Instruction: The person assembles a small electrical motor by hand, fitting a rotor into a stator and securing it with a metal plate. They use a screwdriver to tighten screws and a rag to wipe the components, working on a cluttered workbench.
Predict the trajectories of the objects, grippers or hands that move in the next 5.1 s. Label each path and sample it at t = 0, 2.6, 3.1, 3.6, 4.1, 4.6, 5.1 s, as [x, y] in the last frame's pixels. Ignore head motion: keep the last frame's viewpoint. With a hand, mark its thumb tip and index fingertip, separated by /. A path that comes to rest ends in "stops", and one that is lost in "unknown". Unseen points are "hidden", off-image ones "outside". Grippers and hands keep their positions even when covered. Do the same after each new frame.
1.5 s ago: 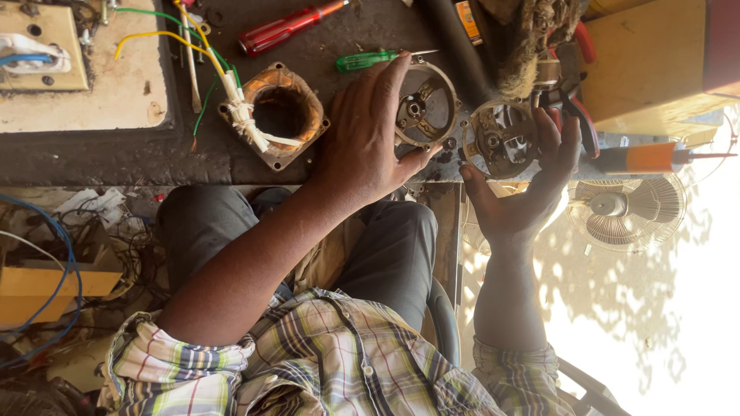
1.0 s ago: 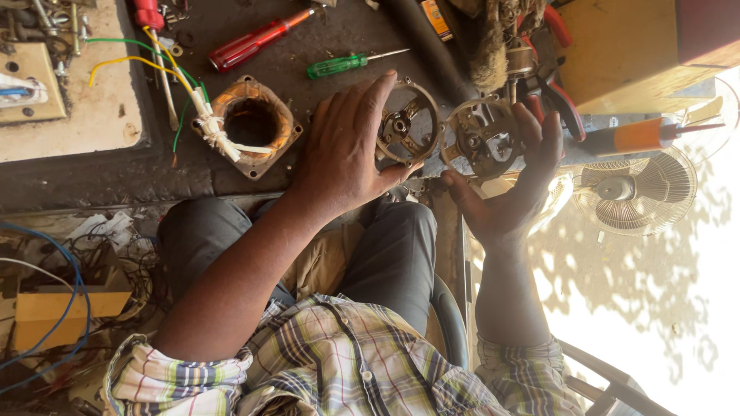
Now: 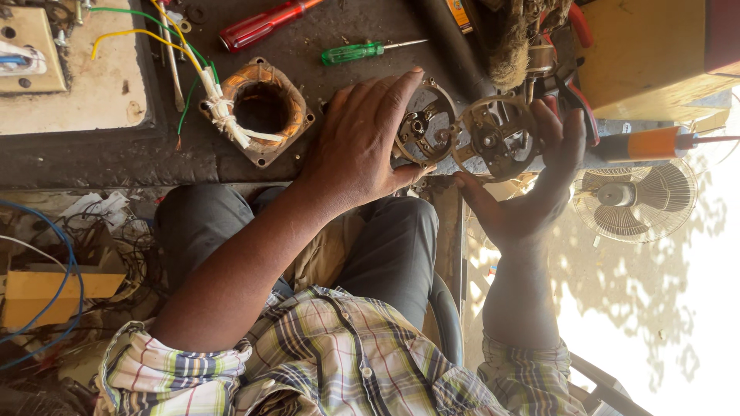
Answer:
round metal motor end cover: [496, 138] [594, 180] [599, 177] [624, 175] [605, 136] [581, 136] [550, 137]
round tin of amber grease: hidden hidden hidden [643, 29] [529, 152] [517, 160] [514, 155]
right hand: [451, 170]/[577, 118] [570, 214]/[626, 153] [566, 217]/[658, 148] [572, 203]/[699, 149] [557, 172]/[696, 95] [536, 171]/[645, 99] [529, 174]/[583, 116]

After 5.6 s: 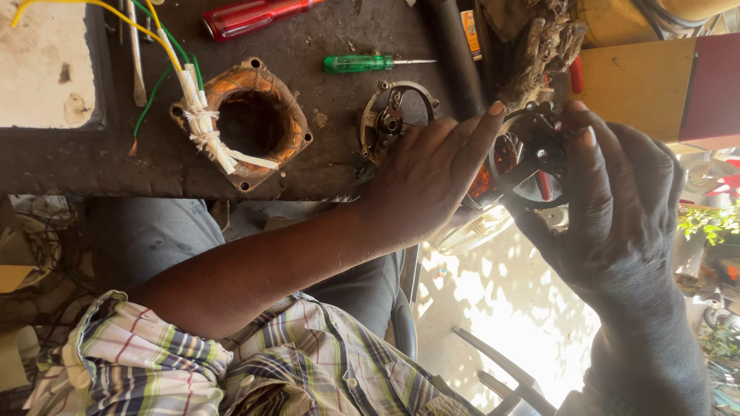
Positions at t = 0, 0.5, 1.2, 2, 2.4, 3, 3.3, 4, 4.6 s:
round metal motor end cover: [536, 156] [528, 157] [515, 160] [512, 158] [504, 158] [494, 157] [509, 152] [603, 156] [601, 160]
left hand: [470, 185]/[489, 108] [470, 198]/[489, 109] [475, 187]/[492, 102] [485, 182]/[487, 96] [481, 162]/[476, 100] [477, 178]/[472, 101] [465, 185]/[477, 105] [477, 217]/[501, 115] [481, 219]/[504, 113]
right hand: [497, 200]/[582, 131] [506, 200]/[574, 109] [501, 199]/[555, 109] [505, 194]/[546, 125] [502, 187]/[544, 118] [488, 196]/[529, 114] [486, 198]/[545, 122] [579, 187]/[602, 126] [564, 199]/[608, 130]

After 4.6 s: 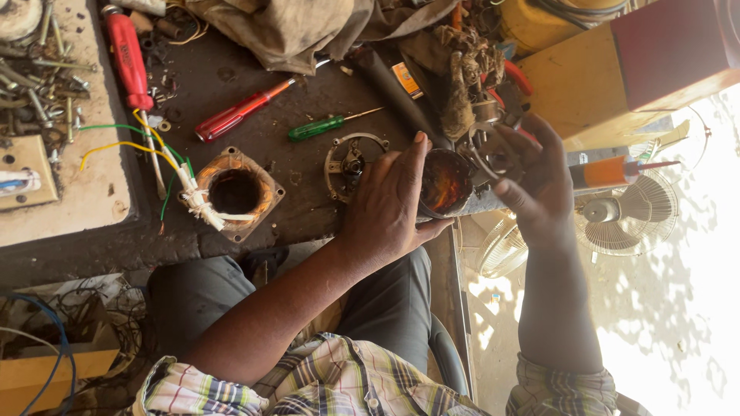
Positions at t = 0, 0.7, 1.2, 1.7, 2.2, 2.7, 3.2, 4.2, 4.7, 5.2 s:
round metal motor end cover: [355, 166] [355, 166] [355, 166] [368, 133] [436, 154] [414, 172] [391, 182] [390, 185] [395, 186] [387, 188]
round metal motor end cover: [499, 149] [508, 62] [491, 34] [491, 34] hidden hidden hidden hidden hidden hidden
round tin of amber grease: [441, 184] [448, 190] [287, 117] [332, 191] [371, 208] [380, 191] [380, 191] [388, 197] stops
left hand: [447, 223]/[418, 136] [461, 230]/[427, 133] [333, 164]/[182, 46] [363, 231]/[266, 144] [389, 247]/[342, 167] [390, 214]/[344, 149] [380, 196]/[340, 147] [397, 193]/[349, 144] [397, 197]/[340, 150] [400, 209]/[337, 151]
right hand: [500, 187]/[530, 118] [503, 71]/[555, 37] [351, 192]/[396, 104] [364, 179]/[394, 94] [435, 196]/[446, 103] [435, 204]/[391, 138] [423, 194]/[357, 162] [429, 221]/[354, 148] [431, 223]/[363, 149] [423, 220]/[354, 151]

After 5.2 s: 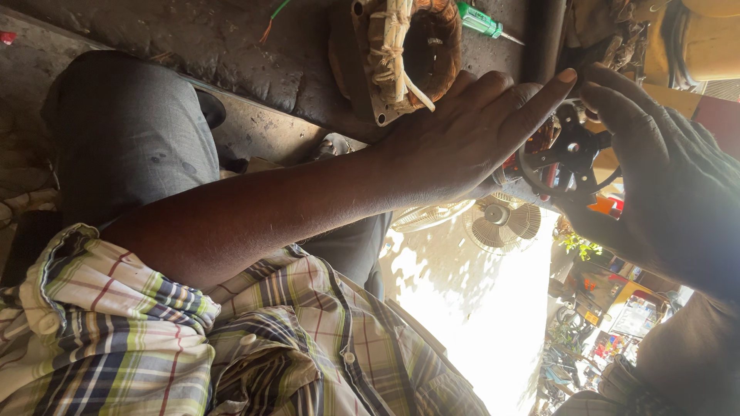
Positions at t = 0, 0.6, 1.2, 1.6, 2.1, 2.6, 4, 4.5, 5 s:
round metal motor end cover: [572, 148] [568, 154] [568, 153] [570, 152] [564, 153] [560, 156] [625, 115] [601, 113] [574, 118]
round tin of amber grease: [524, 155] [524, 159] [525, 160] [526, 159] [523, 159] [521, 159] [624, 171] hidden hidden
left hand: [499, 170]/[564, 75] [506, 151]/[568, 81] [500, 166]/[564, 81] [500, 162]/[566, 81] [504, 151]/[559, 81] [498, 153]/[562, 77] [553, 206]/[721, 84] unknown
right hand: [561, 197]/[592, 89] [562, 207]/[592, 91] [564, 188]/[593, 88] [570, 194]/[597, 88] [559, 208]/[586, 91] [550, 201]/[580, 97] [559, 120]/[659, 125] [537, 122]/[651, 124] [514, 134]/[627, 118]

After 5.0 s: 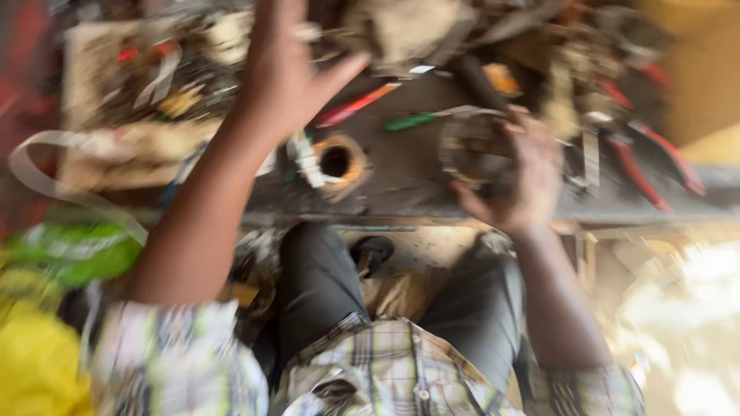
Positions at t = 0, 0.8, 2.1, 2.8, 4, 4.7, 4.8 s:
round metal motor end cover: [478, 148] [456, 143] [444, 143] [429, 162] [456, 162] stops
copper-wound stator with wires: [335, 164] [335, 164] [335, 164] [335, 164] [386, 183] stops
left hand: [349, 82]/[302, 9] [336, 197]/[287, 142] [335, 188]/[265, 140] [333, 197]/[271, 117] [392, 217]/[345, 144] [393, 215]/[351, 149] [393, 215]/[351, 149]
right hand: [458, 178]/[509, 126] [435, 171]/[482, 127] [420, 175]/[480, 117] [419, 204]/[465, 131] [434, 200]/[492, 142] [433, 202]/[496, 150] [433, 202]/[497, 149]

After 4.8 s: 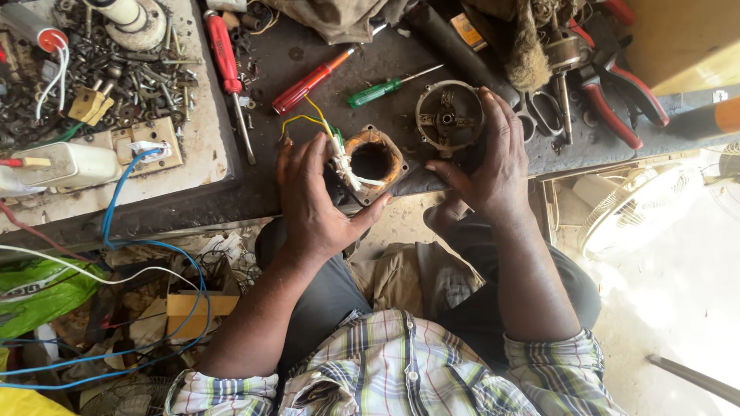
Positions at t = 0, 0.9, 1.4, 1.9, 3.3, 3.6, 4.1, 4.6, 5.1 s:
copper-wound stator with wires: [370, 163] [362, 162] [361, 161] [366, 163] [358, 139] [387, 162] [383, 164] [369, 161] [337, 145]
metal rotor with shaft: [562, 53] [562, 53] [562, 53] [562, 53] [429, 209] [429, 204] [427, 205] [415, 207] [447, 226]
left hand: [386, 197]/[319, 138] [381, 196]/[310, 135] [380, 193]/[312, 135] [386, 197]/[315, 133] [323, 185]/[333, 106] [359, 200]/[377, 121] [360, 201]/[372, 127] [343, 198]/[357, 123] [351, 191]/[271, 117]
right hand: [427, 168]/[489, 93] [429, 164]/[486, 99] [424, 165]/[484, 99] [557, 131]/[582, 116] [460, 247]/[471, 234] [455, 243]/[467, 229] [451, 241]/[463, 227] [446, 243]/[455, 229] [476, 251]/[480, 244]

